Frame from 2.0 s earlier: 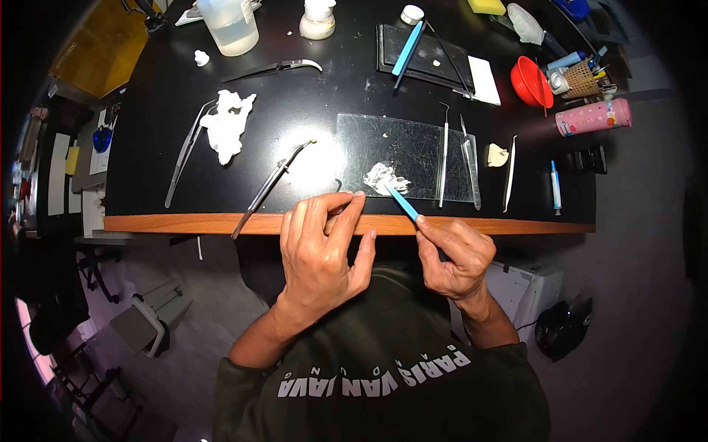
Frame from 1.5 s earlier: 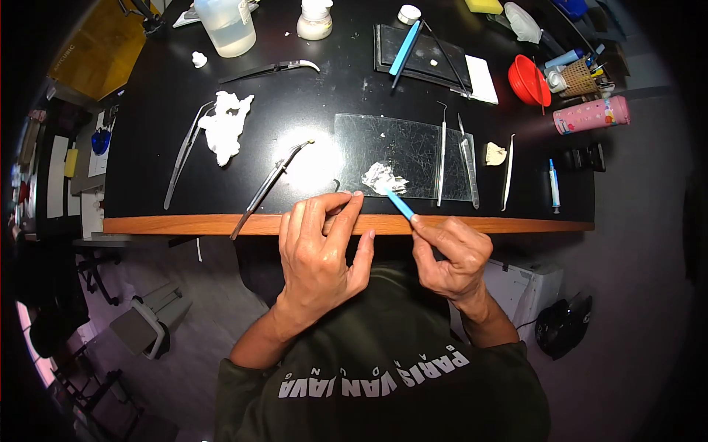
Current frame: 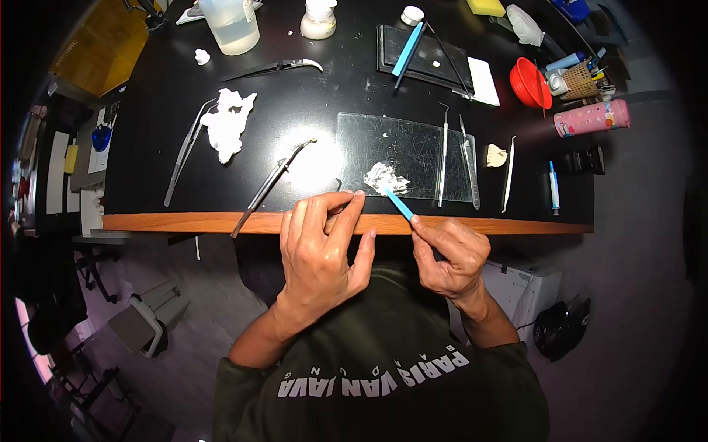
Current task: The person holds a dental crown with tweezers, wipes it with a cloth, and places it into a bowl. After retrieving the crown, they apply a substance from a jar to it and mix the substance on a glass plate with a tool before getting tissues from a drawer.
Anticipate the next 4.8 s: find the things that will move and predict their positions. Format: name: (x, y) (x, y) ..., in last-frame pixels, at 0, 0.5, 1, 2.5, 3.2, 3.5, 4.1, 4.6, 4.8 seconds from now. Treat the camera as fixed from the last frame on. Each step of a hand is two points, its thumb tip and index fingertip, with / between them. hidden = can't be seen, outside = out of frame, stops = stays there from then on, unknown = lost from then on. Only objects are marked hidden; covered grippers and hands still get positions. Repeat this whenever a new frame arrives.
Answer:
blue plastic mixing spatula: (406, 211) (404, 212) (405, 212) (411, 211) (368, 183) (282, 145) (265, 155) (339, 125) (500, 70)
left hand: (367, 232)/(362, 194) (367, 232)/(360, 194) (366, 232)/(361, 195) (365, 232)/(361, 196) (211, 159)/(202, 150) (217, 140)/(211, 138) (241, 160)/(237, 150) (243, 158)/(238, 157) (233, 152)/(236, 140)
right hand: (421, 232)/(417, 216) (421, 234)/(415, 218) (420, 234)/(416, 218) (427, 235)/(422, 219) (385, 196)/(378, 179) (302, 152)/(296, 138) (288, 161)/(273, 153) (381, 131)/(366, 120) (515, 93)/(504, 70)

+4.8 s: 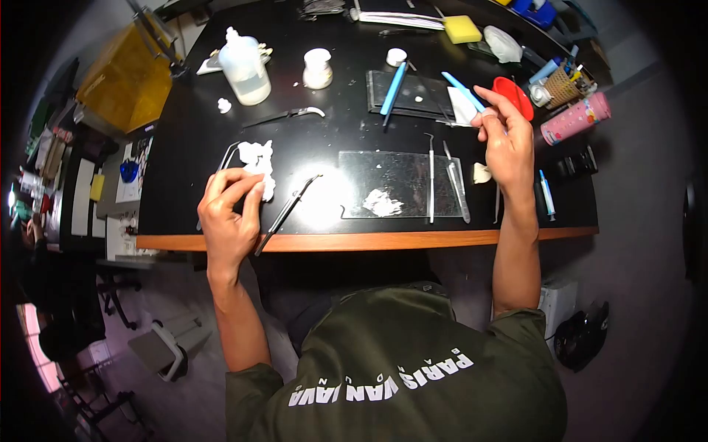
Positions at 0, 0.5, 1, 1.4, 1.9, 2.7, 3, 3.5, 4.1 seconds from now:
blue plastic mixing spatula: (467, 95) (460, 81) (439, 82) (435, 80) (438, 86) stops
desk drawer: hidden hidden hidden hidden hidden hidden hidden (511, 252) (516, 274)
left hand: (256, 185)/(258, 175) outside outside outside outside (505, 347)/(499, 343) (486, 306)/(486, 287) (486, 305)/(486, 296) (474, 325)/(480, 320)
right hand: (483, 112)/(472, 94) (477, 94)/(472, 87) (452, 93)/(460, 100) (444, 92)/(454, 100) (439, 88)/(452, 96) (520, 250)/(518, 247) (493, 237)/(500, 229) (517, 252)/(513, 243) (540, 290)/(543, 289)

